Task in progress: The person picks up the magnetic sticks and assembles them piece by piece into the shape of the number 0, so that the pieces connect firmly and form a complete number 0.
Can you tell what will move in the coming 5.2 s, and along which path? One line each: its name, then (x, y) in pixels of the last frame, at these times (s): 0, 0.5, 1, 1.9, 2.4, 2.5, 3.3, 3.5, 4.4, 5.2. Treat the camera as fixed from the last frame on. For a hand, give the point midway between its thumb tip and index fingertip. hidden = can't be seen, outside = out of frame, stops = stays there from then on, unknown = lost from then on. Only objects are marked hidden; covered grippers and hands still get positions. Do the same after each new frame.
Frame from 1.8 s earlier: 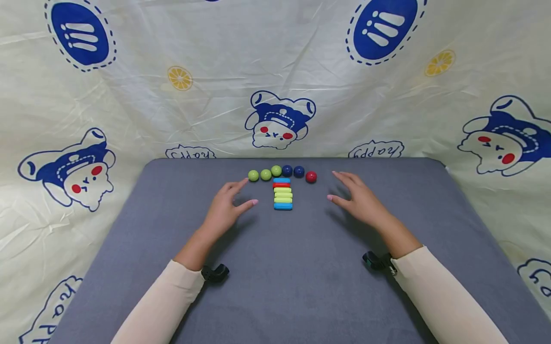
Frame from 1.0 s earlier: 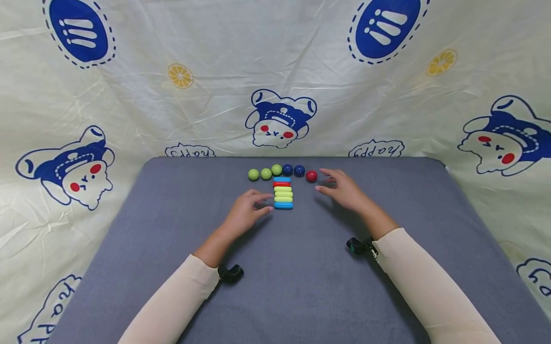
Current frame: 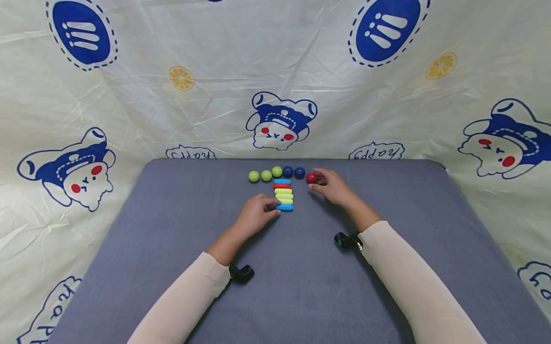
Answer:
red magnetic ball: (312, 178) (312, 177) (312, 183) (309, 198) (306, 205) (305, 207) (300, 209) stops
left hand: (290, 207) (290, 209) (289, 210) (289, 210) (288, 209) (288, 209) (289, 208) (289, 208) (284, 203) (259, 180)
right hand: (321, 177) (320, 177) (321, 182) (318, 197) (314, 204) (314, 205) (310, 207) stops

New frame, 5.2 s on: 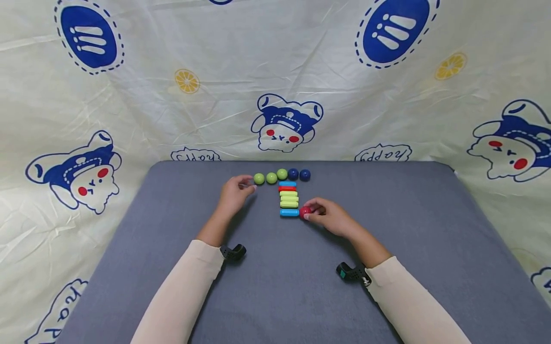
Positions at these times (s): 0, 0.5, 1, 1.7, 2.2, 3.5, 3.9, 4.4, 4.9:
green magnetic ball: (259, 179) (259, 179) (259, 179) (259, 188) (261, 196) (271, 211) stops
left hand: (264, 182) (266, 178) (271, 178) (271, 187) (273, 195) (282, 210) stops

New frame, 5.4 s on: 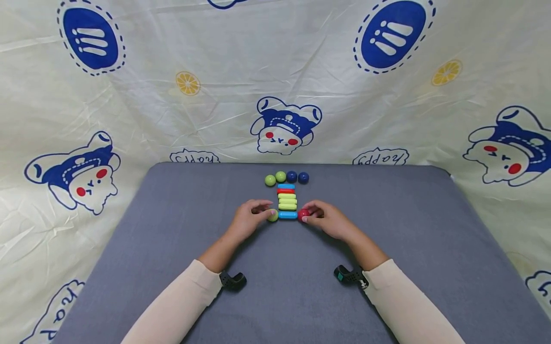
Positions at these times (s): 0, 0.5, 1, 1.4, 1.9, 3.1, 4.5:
yellow-green magnetic stick: (288, 206) (288, 206) (288, 206) (288, 207) (288, 208) (278, 203) (265, 202)
left hand: (284, 208) (288, 204) (291, 203) (291, 204) (292, 206) (282, 201) (273, 196)

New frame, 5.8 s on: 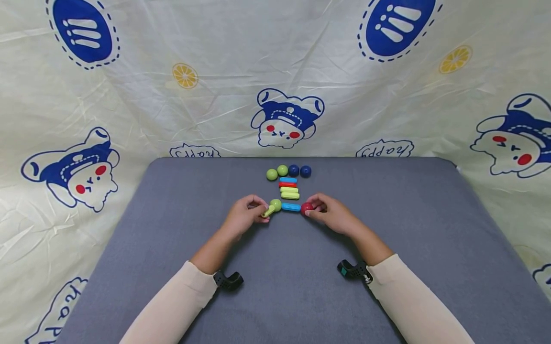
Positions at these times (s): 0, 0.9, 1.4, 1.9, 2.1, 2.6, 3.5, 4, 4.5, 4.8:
yellow-green magnetic stick: (269, 211) (274, 224) stops
right hand: (316, 207) (315, 206) (315, 206) (315, 206) (315, 205) (319, 188) (316, 169) (315, 172) stops

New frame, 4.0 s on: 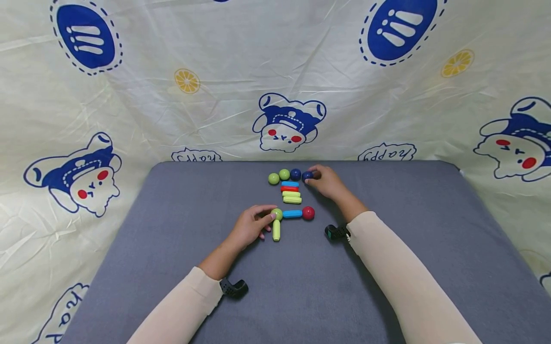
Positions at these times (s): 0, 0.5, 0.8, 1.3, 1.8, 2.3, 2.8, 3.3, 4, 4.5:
dark blue magnetic ball: (307, 177) (308, 175) (307, 178) (301, 197) (293, 224) (282, 243) (277, 246) stops
right hand: (316, 176) (317, 175) (316, 178) (309, 197) (303, 224) (290, 242) (285, 243) (286, 244) (288, 239) (305, 211)

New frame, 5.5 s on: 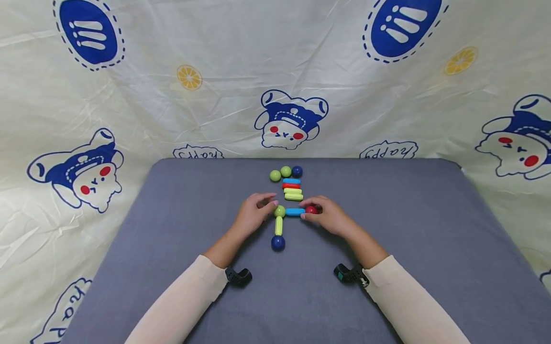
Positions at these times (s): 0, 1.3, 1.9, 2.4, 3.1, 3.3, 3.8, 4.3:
yellow-green magnetic stick: (279, 226) (279, 226) (279, 226) (279, 226) (280, 221) (280, 218) stops
dark blue magnetic ball: (278, 243) (278, 243) (278, 243) (278, 243) (279, 237) (279, 233) stops
yellow-green magnetic stick: (294, 197) (294, 198) (288, 195) (280, 191) (273, 204) (272, 209) (272, 229) (274, 246)
left hand: (287, 198) (299, 199) (294, 195) (286, 187) (283, 194) (283, 199) (283, 213) (286, 228)

